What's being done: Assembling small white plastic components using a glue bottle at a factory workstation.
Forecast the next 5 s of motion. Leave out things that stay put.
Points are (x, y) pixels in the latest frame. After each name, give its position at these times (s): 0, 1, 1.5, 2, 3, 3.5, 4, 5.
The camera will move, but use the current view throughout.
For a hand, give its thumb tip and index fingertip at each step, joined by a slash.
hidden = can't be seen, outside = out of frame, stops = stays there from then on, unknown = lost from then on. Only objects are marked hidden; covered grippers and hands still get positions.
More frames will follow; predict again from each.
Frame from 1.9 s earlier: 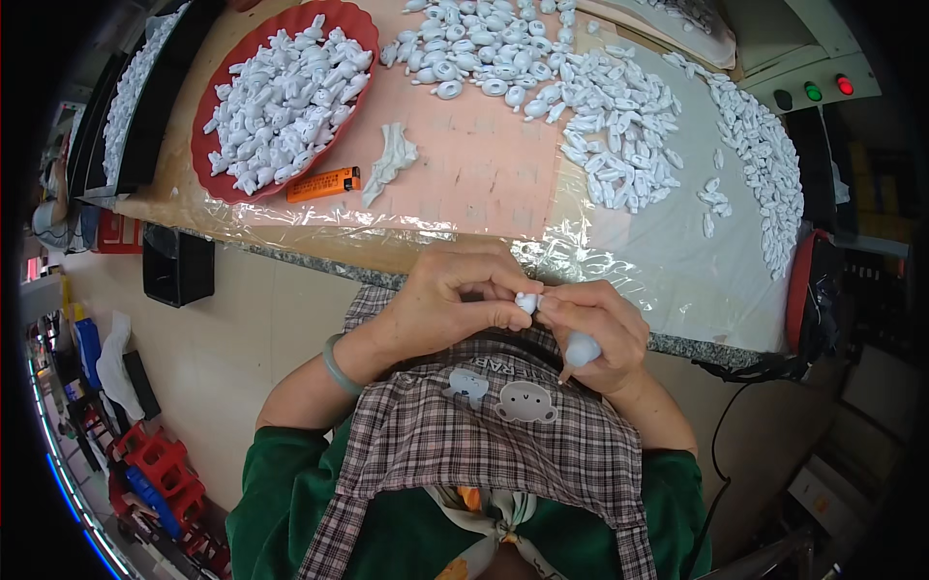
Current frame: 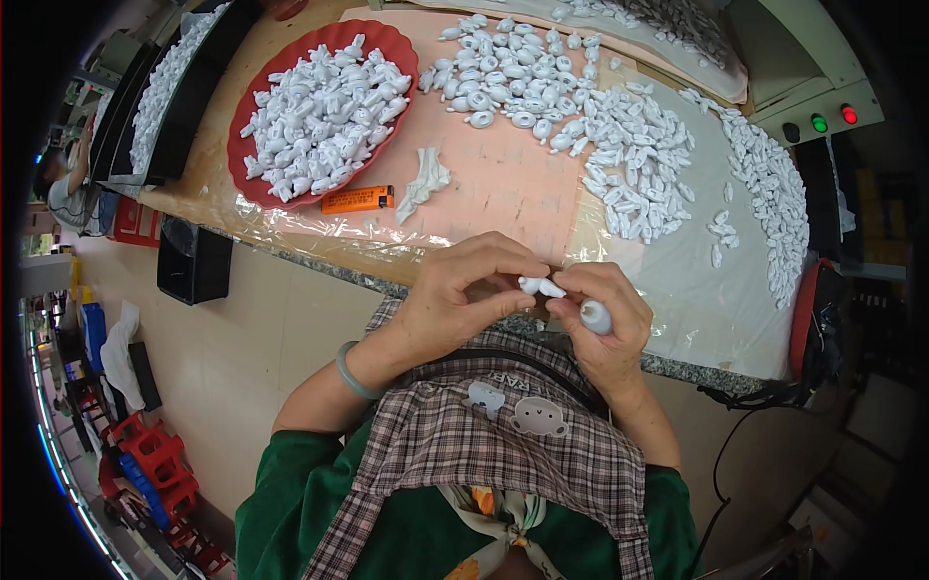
small translucent glue bottle: (595, 316) (628, 294) (635, 293) (651, 274) (623, 292) (645, 305) (639, 315) (642, 319)
rounded white plastic body piece: hidden hidden hidden (560, 208) (534, 278) (538, 285) (540, 290) (545, 300)
left hand: (526, 299)/(542, 270) (432, 122)/(449, 90) (496, 111)/(496, 102) (556, 228)/(563, 204) (526, 290)/(550, 269) (523, 286)/(548, 265) unknown
right hand: (550, 299)/(564, 277) (593, 280)/(601, 264) (598, 277)/(600, 268) (610, 267)/(624, 237) (629, 297)/(622, 260) (671, 314)/(673, 260) (654, 329)/(665, 274) (655, 337)/(668, 285)

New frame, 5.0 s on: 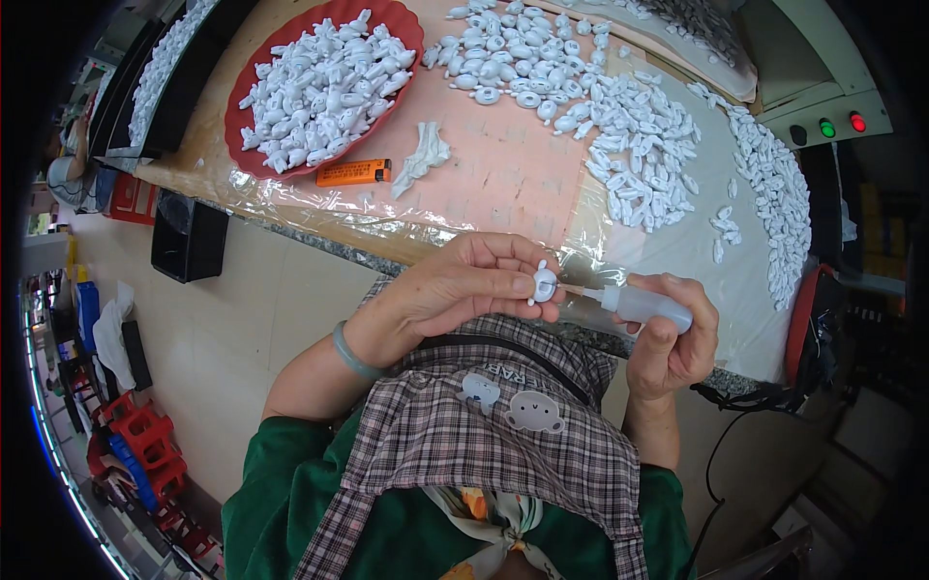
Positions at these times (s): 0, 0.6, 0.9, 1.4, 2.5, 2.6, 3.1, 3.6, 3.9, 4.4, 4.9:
small translucent glue bottle: (643, 306) (635, 314) (656, 296) (656, 245) (633, 265) (629, 269) (610, 296) (607, 309) (600, 330) stops
rounded white plastic body piece: (543, 283) (536, 268) (538, 265) (530, 265) (539, 256) (538, 255) (542, 276) (540, 290) (536, 309) stops
tapered white plastic piece: hidden hidden hidden hidden (582, 258) (577, 262) (558, 283) (555, 297) (549, 316) stops
left hand: (532, 278)/(555, 268) (527, 268)/(543, 253) (528, 267)/(541, 252) (522, 267)/(535, 251) (531, 262)/(543, 240) (531, 262)/(543, 239) (536, 290)/(545, 261) (534, 308)/(543, 279) (528, 322)/(539, 296) stops
right hand: (655, 325)/(670, 273) (638, 341)/(664, 289) (661, 316)/(679, 271) (639, 234)/(648, 220) (596, 254)/(589, 247) (592, 258)/(585, 251) (570, 281)/(568, 274) (563, 301)/(563, 291) (554, 318)/(557, 308) stops

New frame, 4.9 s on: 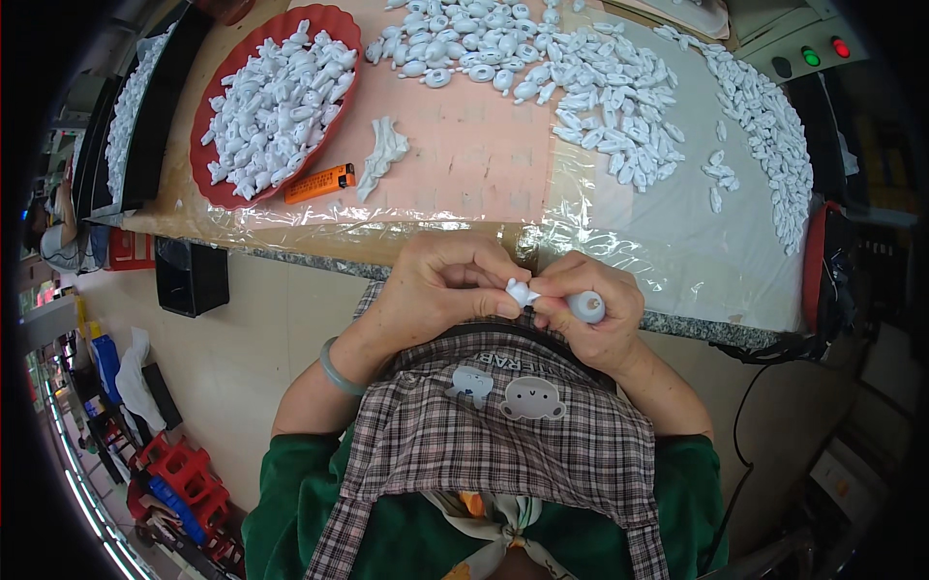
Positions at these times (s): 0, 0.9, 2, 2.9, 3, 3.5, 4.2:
small translucent glue bottle: (586, 306) (598, 269) (587, 271) (613, 245) (621, 244) (655, 249) (639, 269)
rounded white plastic body piece: (517, 291) (475, 238) hidden hidden hidden hidden hidden
tapered white plastic piece: (531, 297) (499, 250) hidden hidden hidden hidden hidden
rounded white plastic body piece: hidden hidden hidden (500, 192) (505, 199) (519, 237) (517, 241)
left hand: (511, 309)/(520, 277) (469, 253)/(477, 210) (426, 87)/(425, 78) (488, 202)/(514, 168) (490, 208)/(519, 176) (500, 245)/(530, 217) (500, 246)/(528, 221)
right hand: (536, 301)/(540, 289) (550, 272)/(554, 238) (548, 268)/(549, 242) (601, 250)/(611, 214) (606, 251)/(622, 211) (669, 265)/(673, 203) (652, 291)/(661, 231)

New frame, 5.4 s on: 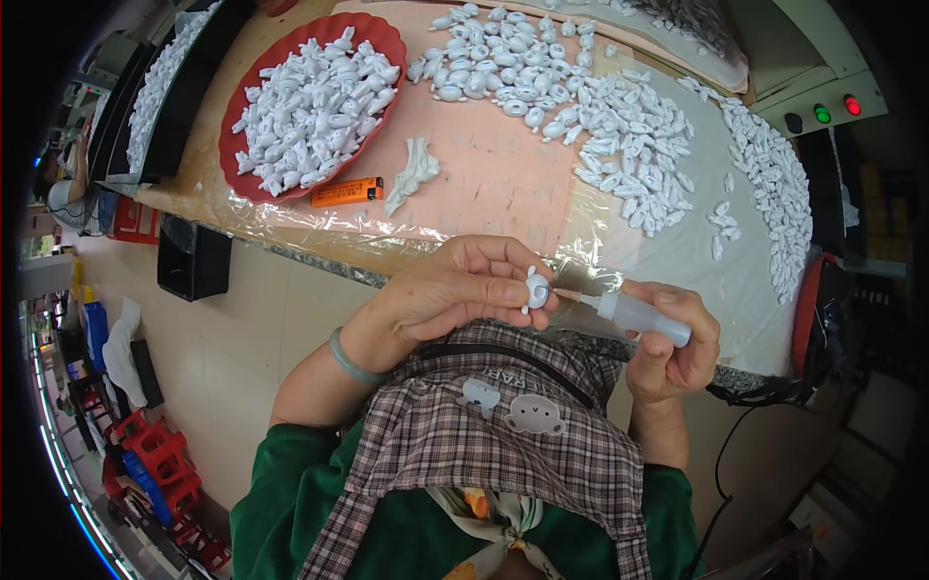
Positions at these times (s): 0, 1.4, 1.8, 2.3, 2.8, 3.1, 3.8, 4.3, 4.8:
small translucent glue bottle: (642, 316) (689, 235) (664, 232) (641, 229) (654, 235) (631, 287) (606, 309) (603, 340) (601, 344)
rounded white plastic body piece: (536, 290) (517, 268) (517, 270) (519, 271) (521, 268) (535, 273) (539, 294) (543, 325) (542, 324)
tapered white plastic piece: hidden hidden hidden hidden hidden (578, 279) (553, 300) (555, 330) (554, 329)
left hand: (523, 289)/(546, 275) (507, 270)/(520, 252) (506, 271)/(520, 253) (507, 273)/(525, 253) (511, 272)/(526, 256) (525, 280)/(539, 261) (530, 302)/(544, 280) (535, 336)/(548, 312) (533, 335)/(548, 309)
right hand: (649, 348)/(664, 294) (680, 237)/(679, 210) (649, 227)/(663, 216) (637, 228)/(645, 207) (639, 230)/(651, 214) (581, 287)/(592, 275) (560, 305)/(564, 294) (554, 333)/(563, 322) (552, 330)/(563, 323)

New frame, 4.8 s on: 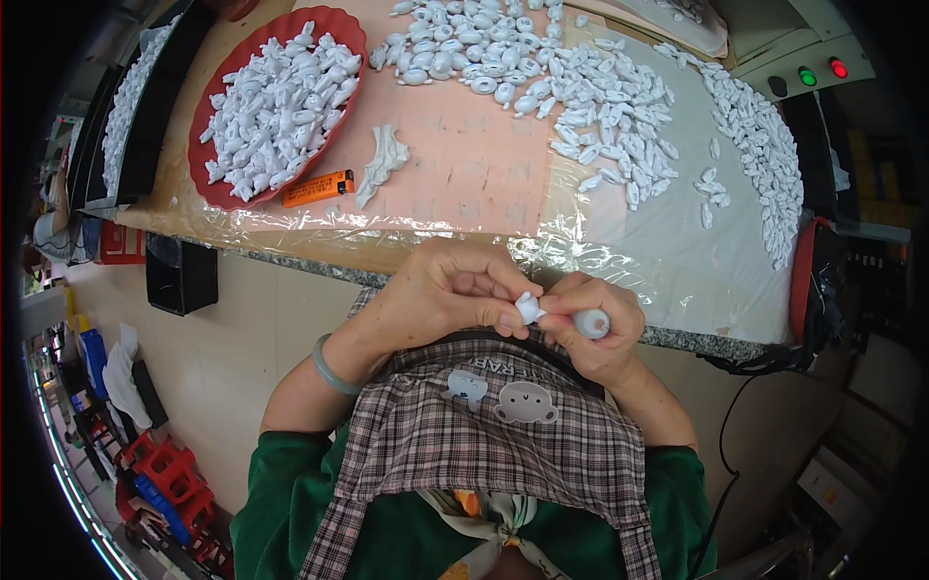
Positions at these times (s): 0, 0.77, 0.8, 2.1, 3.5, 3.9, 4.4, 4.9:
small translucent glue bottle: (591, 323) (575, 354) (575, 354) (591, 331) (578, 301) (607, 278) (584, 278) (608, 262)
rounded white plastic body piece: (527, 307) (524, 304) (524, 305) (522, 290) (514, 276) hidden hidden hidden
tapered white plastic piece: (540, 312) (536, 310) (536, 310) (538, 305) (534, 278) hidden hidden hidden
left hand: (518, 320)/(532, 291) (520, 315)/(537, 290) (520, 315)/(537, 289) (519, 305)/(536, 281) (506, 289)/(518, 260) (293, 138)/(286, 97) (436, 72)/(441, 57) (492, 142)/(507, 114)
right hand: (539, 313)/(550, 304) (528, 325)/(548, 305) (527, 325)/(547, 305) (536, 318)/(557, 295) (528, 290)/(540, 273) (564, 269)/(571, 241) (551, 272)/(555, 250) (585, 256)/(597, 219)

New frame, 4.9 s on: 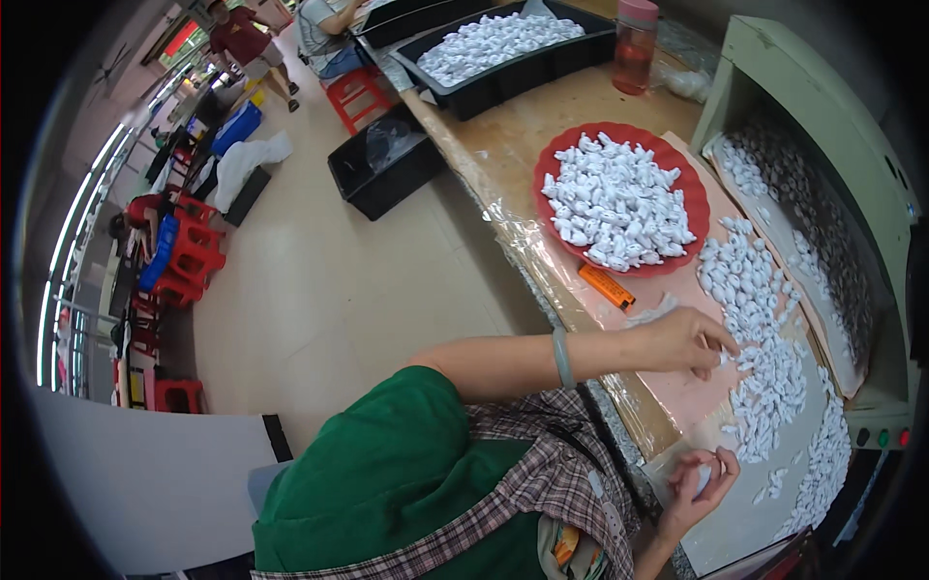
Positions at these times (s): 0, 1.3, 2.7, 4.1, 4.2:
small translucent glue bottle: (701, 478) (726, 479) (724, 484) (715, 485) (716, 485)
rounded white plastic body piece: (724, 357) (682, 425) (674, 426) (670, 434) (670, 434)
left hand: (714, 364)/(731, 355) (673, 423)/(688, 421) (668, 420)/(681, 420) (666, 429)/(675, 430) (666, 429)/(675, 429)
right hand: (695, 465)/(715, 451) (741, 488)/(753, 462) (730, 498)/(752, 466) (714, 501)/(739, 477) (713, 501)/(739, 477)

